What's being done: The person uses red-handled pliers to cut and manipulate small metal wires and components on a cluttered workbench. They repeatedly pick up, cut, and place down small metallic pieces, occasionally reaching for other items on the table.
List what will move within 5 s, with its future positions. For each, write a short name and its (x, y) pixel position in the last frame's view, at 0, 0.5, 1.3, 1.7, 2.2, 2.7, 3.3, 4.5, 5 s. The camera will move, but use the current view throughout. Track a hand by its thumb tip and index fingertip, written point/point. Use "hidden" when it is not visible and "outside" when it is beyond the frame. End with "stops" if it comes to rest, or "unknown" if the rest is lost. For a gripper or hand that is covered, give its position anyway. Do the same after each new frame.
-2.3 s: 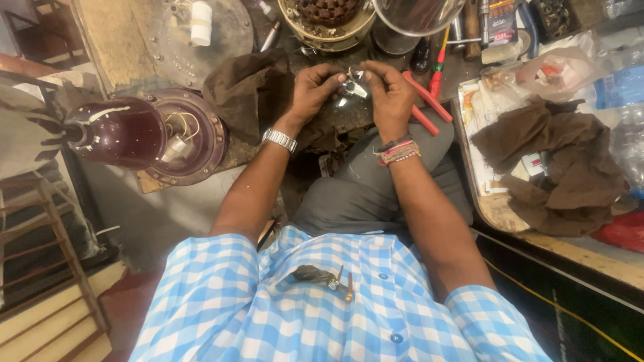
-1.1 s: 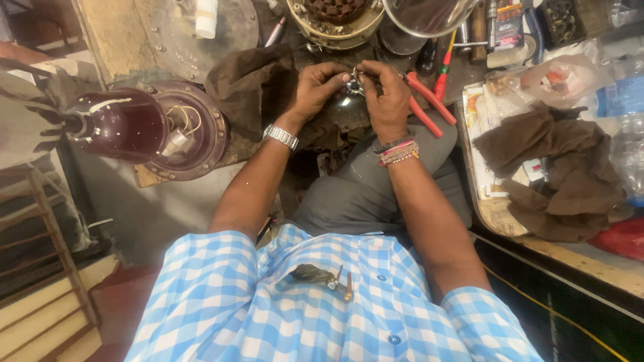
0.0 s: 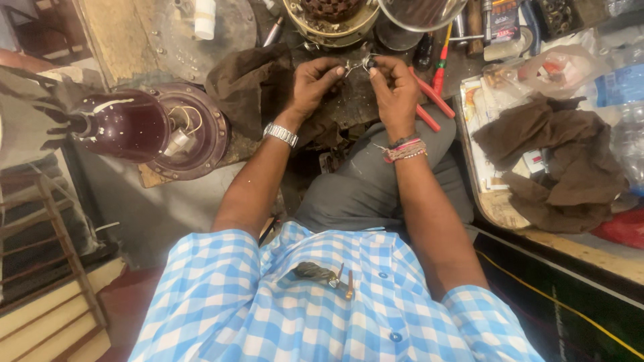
small shiny metal mixer blade assembly: (362, 64) (354, 72) (365, 75) (365, 76) (363, 76) (364, 75) (358, 76) (358, 76) (353, 75)
left hand: (341, 71)/(346, 67) (345, 74)/(347, 68) (355, 77)/(358, 64) (355, 77)/(356, 67) (360, 77)/(357, 69) (359, 71)/(365, 59) (358, 63)/(359, 59) (358, 58)/(359, 58) (349, 56)/(352, 59)
right hand: (372, 71)/(376, 62) (364, 85)/(363, 68) (370, 82)/(368, 72) (367, 82)/(369, 70) (366, 81)/(367, 71) (368, 79)/(367, 69) (364, 78)/(365, 69) (366, 73)/(364, 81) (377, 84)/(385, 70)

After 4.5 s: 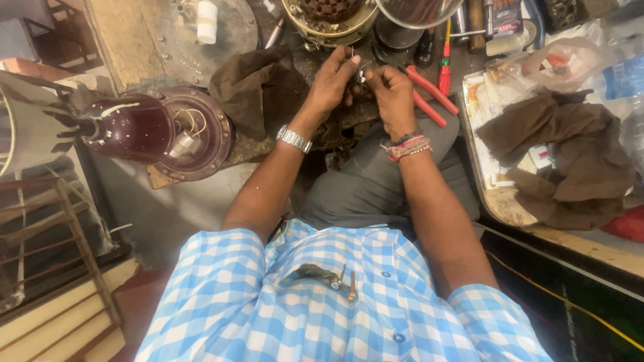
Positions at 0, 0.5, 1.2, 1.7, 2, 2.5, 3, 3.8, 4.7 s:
small shiny metal mixer blade assembly: (359, 75) (355, 75) (340, 57) (345, 65) (346, 65) (352, 62) (352, 60) (349, 57) (348, 64)
red-handled pliers: (417, 86) (417, 86) (418, 103) (381, 130) (381, 129) (403, 109) (389, 124) (393, 122) (399, 107)
left hand: (359, 58)/(360, 58) (350, 56)/(353, 59) (340, 37)/(339, 46) (353, 47)/(352, 51) (354, 48)/(358, 47) (365, 47)/(362, 49) (363, 44)/(373, 35) (358, 41)/(358, 43) (361, 43)/(355, 53)
right hand: (367, 72)/(366, 81) (378, 83)/(386, 69) (411, 138)/(416, 119) (400, 160)/(385, 149) (408, 156)/(386, 147) (417, 143)/(414, 111) (404, 157)/(380, 132) (399, 156)/(384, 123) (413, 141)/(400, 108)

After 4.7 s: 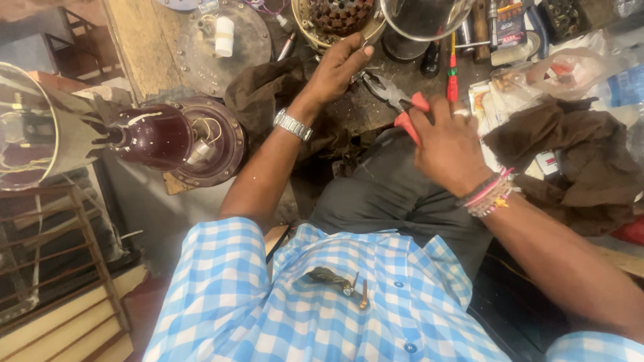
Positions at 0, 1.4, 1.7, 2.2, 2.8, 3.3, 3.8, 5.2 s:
red-handled pliers: (411, 111) (406, 124) (413, 105) (404, 128) (415, 108) (405, 124) (407, 125) (401, 131)
left hand: (372, 50)/(365, 60) (375, 50)/(372, 58) (371, 50)/(364, 57) (373, 51)/(368, 54) (373, 49)/(365, 60) (366, 49)/(359, 58) (362, 47)/(364, 61) (358, 38)/(358, 58)
right hand: (424, 144)/(410, 112) (415, 153)/(396, 129) (424, 147)/(408, 114) (419, 161)/(391, 137) (425, 140)/(415, 108) (414, 161)/(395, 137) (417, 159)/(393, 131) (409, 162)/(389, 141)

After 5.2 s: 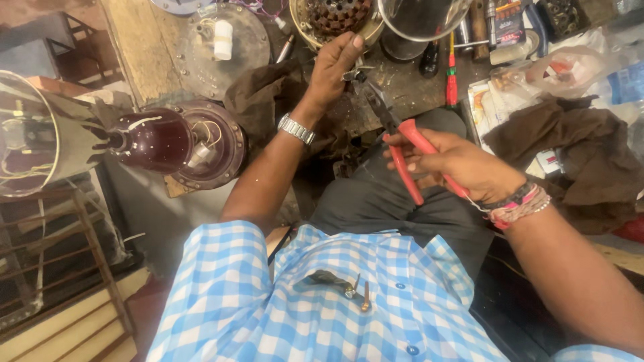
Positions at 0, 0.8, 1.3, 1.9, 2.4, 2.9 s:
small shiny metal mixer blade assembly: (357, 73) (360, 83) (358, 79) (365, 60) (370, 69) (377, 79)
red-handled pliers: (401, 133) (406, 132) (409, 113) (414, 89) (419, 97) (419, 97)
left hand: (356, 41)/(357, 62) (367, 52)/(365, 69) (363, 49)/(362, 65) (353, 54)/(359, 55) (360, 66)/(364, 64) (364, 94)/(355, 71)
right hand: (410, 164)/(389, 144) (414, 166)/(392, 143) (427, 145)/(411, 112) (413, 114)/(415, 95) (375, 94)/(380, 87) (392, 98)/(386, 100)

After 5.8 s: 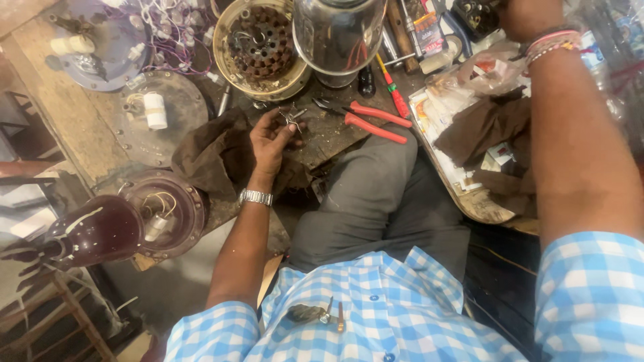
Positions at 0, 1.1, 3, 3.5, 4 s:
right hand: (505, 11)/(496, 4) (483, 18)/(483, 13) (492, 3)/(497, 4) (475, 23)/(472, 16) (482, 14)/(480, 7)

